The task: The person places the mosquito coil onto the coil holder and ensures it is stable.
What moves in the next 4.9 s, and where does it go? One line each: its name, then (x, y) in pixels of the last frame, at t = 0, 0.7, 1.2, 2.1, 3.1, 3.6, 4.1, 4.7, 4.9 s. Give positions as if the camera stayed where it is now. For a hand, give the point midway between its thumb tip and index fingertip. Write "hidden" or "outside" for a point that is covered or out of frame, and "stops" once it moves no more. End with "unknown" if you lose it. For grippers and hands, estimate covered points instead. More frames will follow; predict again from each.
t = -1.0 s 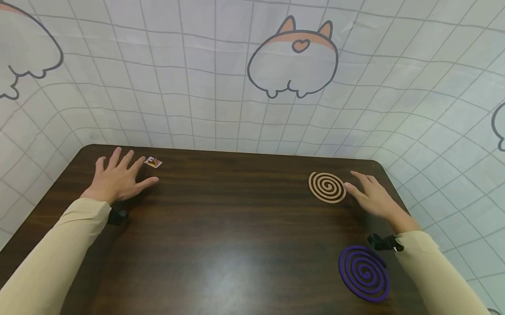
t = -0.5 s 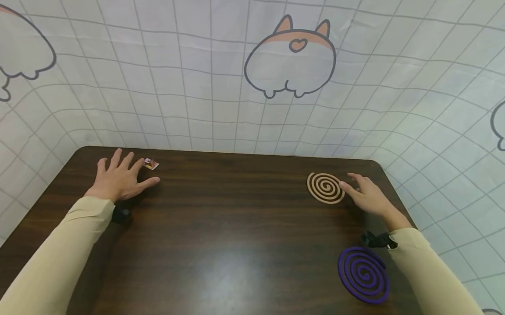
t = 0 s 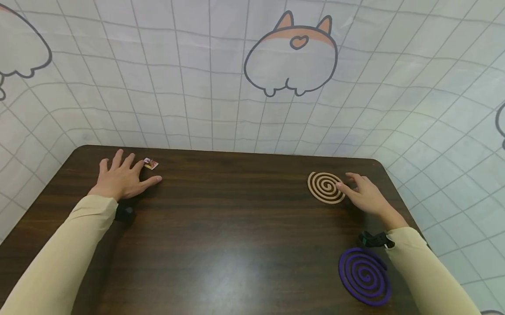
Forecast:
tan mosquito coil: (326, 187) (326, 187) (325, 190) (327, 190) (330, 188) (328, 188) (325, 187) (319, 186) (316, 187)
shiny silver coil holder: (151, 164) (155, 167) (158, 170) (165, 174) (170, 179) (172, 180) (178, 182) (187, 185) (190, 186)
left hand: (156, 168) (160, 171) (163, 175) (170, 180) (173, 184) (175, 185) (182, 187) (192, 191) (195, 192)
right hand: (337, 177) (329, 183) (328, 185) (330, 180) (334, 178) (332, 180) (327, 179) (319, 179) (316, 178)

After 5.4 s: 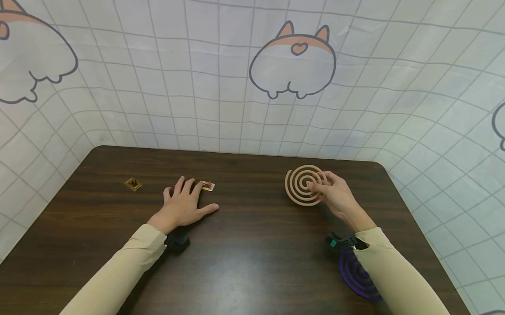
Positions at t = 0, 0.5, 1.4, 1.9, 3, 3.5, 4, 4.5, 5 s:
tan mosquito coil: (305, 186) (297, 185) (282, 181) (277, 180) (271, 180) (268, 180) (264, 181) (260, 182) (257, 181)
shiny silver coil holder: (208, 186) (216, 187) (236, 187) (242, 188) stops
left hand: (211, 191) (219, 193) (239, 194) (245, 194) stops
right hand: (307, 179) (298, 177) (285, 175) (280, 173) (274, 174) (271, 174) (267, 175) (262, 174) (260, 174)

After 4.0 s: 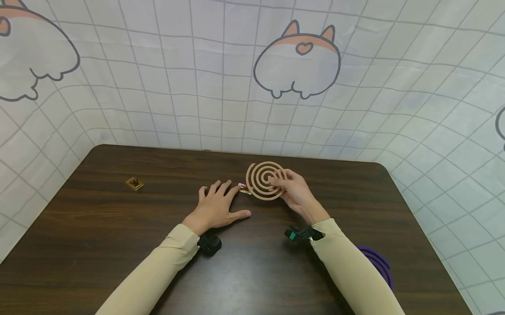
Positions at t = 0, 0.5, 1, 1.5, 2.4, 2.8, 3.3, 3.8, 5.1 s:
tan mosquito coil: (267, 181) (262, 182) (259, 181) (257, 181) (253, 181) stops
right hand: (270, 175) (265, 174) (262, 174) (260, 174) (258, 175) (257, 176) stops

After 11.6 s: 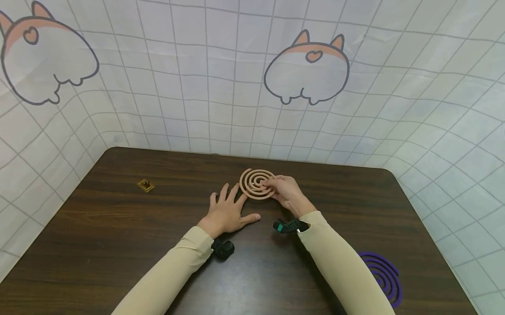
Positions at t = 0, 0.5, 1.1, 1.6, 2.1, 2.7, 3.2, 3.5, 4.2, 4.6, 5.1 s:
right hand: (263, 179) (263, 178) (264, 179) (267, 180) (273, 181) (281, 182) (286, 183) (289, 184) (298, 188) (305, 191) (315, 195)

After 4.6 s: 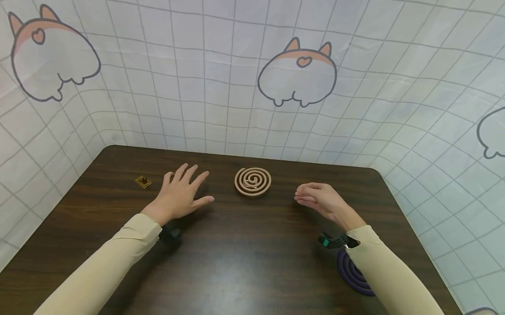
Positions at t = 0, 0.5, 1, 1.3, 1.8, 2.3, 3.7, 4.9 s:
purple mosquito coil: (355, 272) (355, 272) (355, 272) (355, 272) (355, 272) (355, 272) (352, 259) (352, 263)
left hand: (212, 184) (195, 178) (179, 176) (169, 178) (152, 181) (145, 184) (148, 189) (149, 193)
right hand: (296, 188) (306, 191) (318, 197) (328, 201) (342, 214) (350, 224) (359, 250) (358, 251)

